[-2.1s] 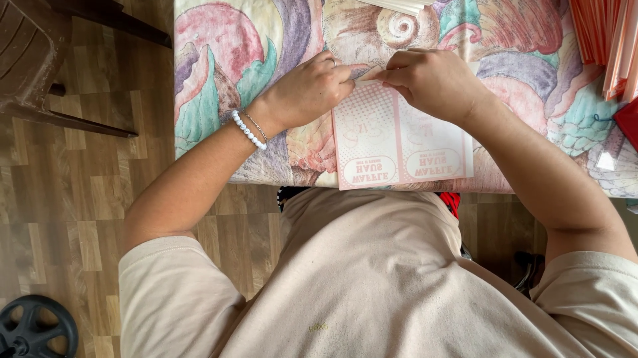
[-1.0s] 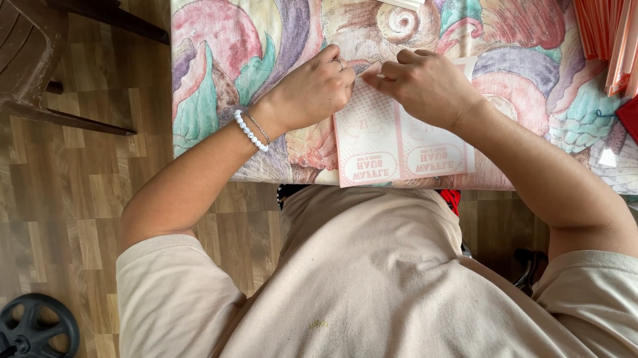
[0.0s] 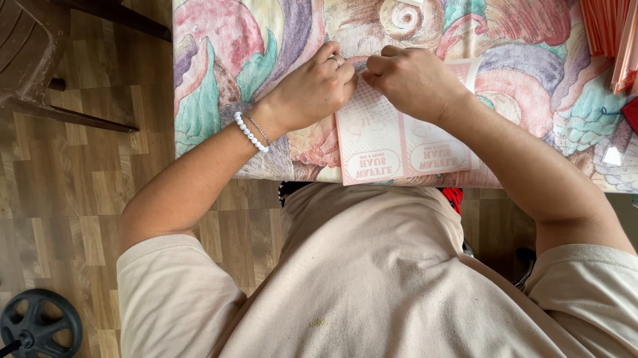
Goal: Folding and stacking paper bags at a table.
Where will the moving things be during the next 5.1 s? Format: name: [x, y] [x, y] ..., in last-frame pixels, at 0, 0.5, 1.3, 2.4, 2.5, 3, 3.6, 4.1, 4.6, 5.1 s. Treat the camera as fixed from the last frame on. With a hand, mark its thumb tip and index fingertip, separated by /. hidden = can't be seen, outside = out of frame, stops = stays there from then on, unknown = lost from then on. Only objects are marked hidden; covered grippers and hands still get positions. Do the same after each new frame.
left hand: [341, 73]/[338, 88] [316, 86]/[314, 84] [346, 102]/[367, 74] [377, 90]/[387, 76] [380, 90]/[382, 83] [385, 92]/[405, 67] [393, 92]/[408, 72] [397, 94]/[419, 66] [411, 94]/[426, 68] [413, 94]/[422, 76]
right hand: [372, 73]/[381, 83] [377, 74]/[378, 80] [395, 73]/[399, 78] [428, 70]/[417, 69] [444, 67]/[426, 65] [448, 65]/[443, 68] [445, 62]/[456, 75] [456, 64]/[453, 73] [463, 64]/[463, 73] [467, 64]/[461, 71]

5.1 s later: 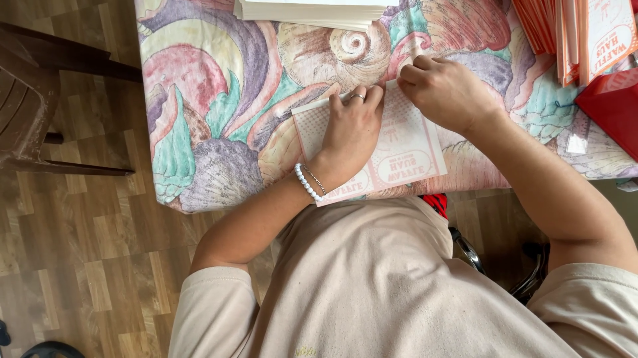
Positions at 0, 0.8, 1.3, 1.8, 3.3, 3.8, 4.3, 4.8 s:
orange and white Waffle Haus paper bag: [369, 138] [370, 141] [368, 139] [408, 114] [372, 159] [356, 151] [356, 143] [356, 144]
left hand: [371, 114]/[376, 96] [371, 110]/[384, 84] [370, 98]/[384, 85] [388, 81]/[383, 70] [329, 150]/[346, 151] [297, 138]/[298, 118] [316, 141]/[306, 120] [315, 139]/[306, 122]
right hand: [416, 80]/[413, 87] [413, 87]/[401, 78] [441, 76]/[424, 78] [490, 127]/[527, 68] [347, 128]/[407, 5] [300, 101]/[271, 55] [308, 91]/[305, 80] [301, 91]/[301, 89]

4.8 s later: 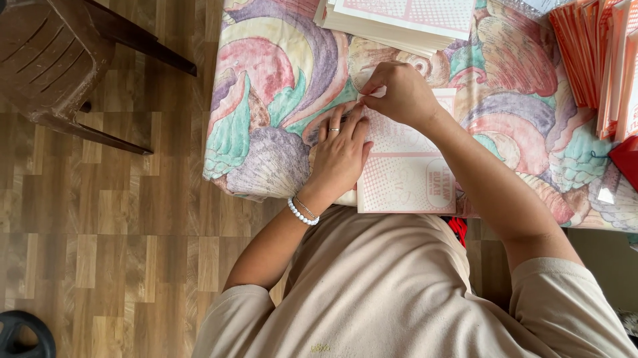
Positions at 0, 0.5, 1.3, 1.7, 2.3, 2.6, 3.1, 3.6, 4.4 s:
left hand: [370, 142]/[366, 124] [368, 140]/[368, 123] [358, 120]/[366, 90] [353, 112]/[364, 91] [360, 117]/[362, 111] [362, 118]/[368, 102] [361, 111]/[378, 93] [369, 116]/[378, 106] [371, 115]/[385, 98]
right hand: [364, 97]/[363, 95] [365, 96]/[365, 98] [364, 99]/[373, 106] [375, 98]/[374, 106] [374, 100]/[385, 106] [400, 99]/[398, 99] [402, 97]/[413, 107] [406, 97]/[415, 110] [407, 98]/[415, 113]

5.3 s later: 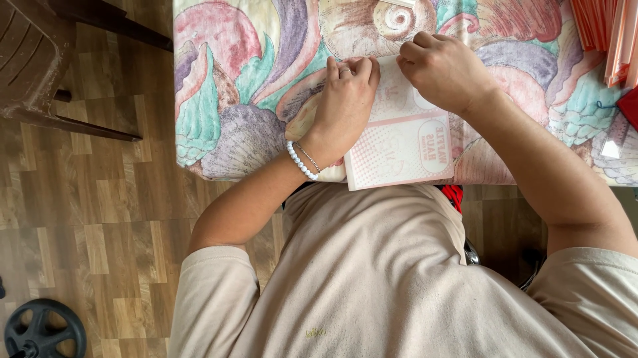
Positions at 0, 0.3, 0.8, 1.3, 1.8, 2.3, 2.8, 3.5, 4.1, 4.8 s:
left hand: [360, 85]/[369, 58] [363, 85]/[373, 58] [369, 83]/[369, 76] [377, 86]/[389, 53] [384, 44]/[380, 63] [360, 49]/[370, 64] [363, 50]/[371, 62] [363, 55]/[368, 70] [375, 74]/[384, 69] [372, 81]/[390, 55]
right hand: [410, 55]/[421, 71] [410, 52]/[416, 67] [419, 54]/[426, 72] [434, 55]/[434, 73] [409, 48]/[405, 46] [427, 38]/[416, 40] [429, 43]/[418, 40] [427, 45]/[422, 47] [435, 47]/[437, 67] [438, 50]/[439, 70]

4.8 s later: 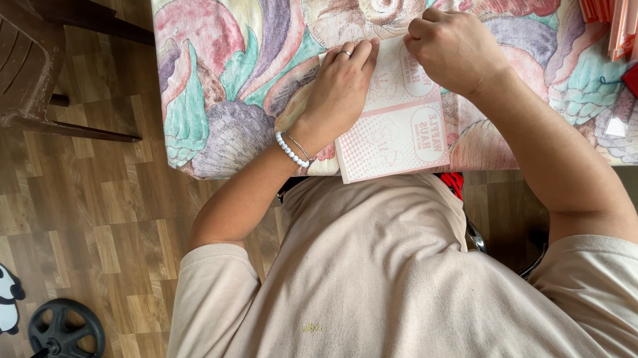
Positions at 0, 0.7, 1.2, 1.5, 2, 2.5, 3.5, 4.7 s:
orange and white Waffle Haus paper bag: [386, 108] [385, 109] [387, 110] [402, 98] [419, 91] [426, 115] [399, 132] [391, 202]
left hand: [360, 70]/[377, 41] [366, 69]/[379, 46] [378, 57]/[375, 38] [400, 48]/[390, 32] [338, 99]/[346, 80] [344, 119]/[351, 103] [327, 147]/[327, 74] [389, 151]/[394, 114]
right hand: [429, 33]/[431, 54] [421, 33]/[422, 35] [448, 26]/[436, 9] [414, 87]/[433, 46] [443, 78]/[461, 79] [456, 111]/[484, 99] [398, 119]/[438, 32] [435, 206]/[425, 200]

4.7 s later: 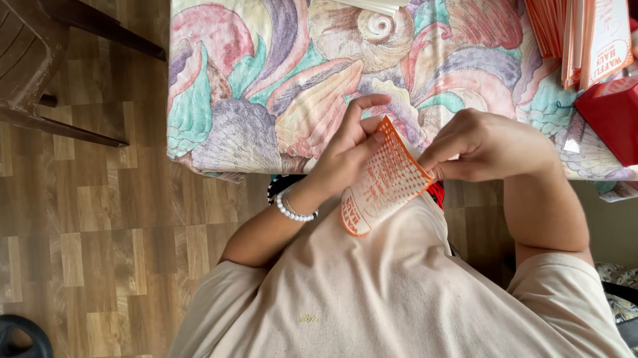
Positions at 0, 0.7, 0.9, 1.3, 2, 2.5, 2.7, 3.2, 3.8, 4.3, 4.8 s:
orange and white Waffle Haus paper bag: [386, 179] [384, 190] [390, 190] [390, 143] [398, 139] [392, 130] [393, 102] [385, 67] [405, 99] stops
left hand: [386, 132]/[390, 101] [405, 140]/[416, 103] [402, 144]/[410, 107] [357, 119]/[356, 92] [356, 117]/[359, 108] [355, 109]/[360, 101] [356, 79]/[359, 72] [336, 78]/[332, 69] [356, 114]/[360, 85] [363, 127]/[361, 82] [360, 128]/[357, 80]
right hand: [426, 179]/[416, 176] [431, 197]/[429, 201] [435, 188]/[439, 201] [415, 145]/[423, 98] [424, 121]/[444, 77] [433, 101]/[436, 82] [411, 58]/[441, 24] [355, 89]/[355, 87] [373, 131]/[374, 126] [380, 125]/[372, 124] [373, 87]/[373, 70]

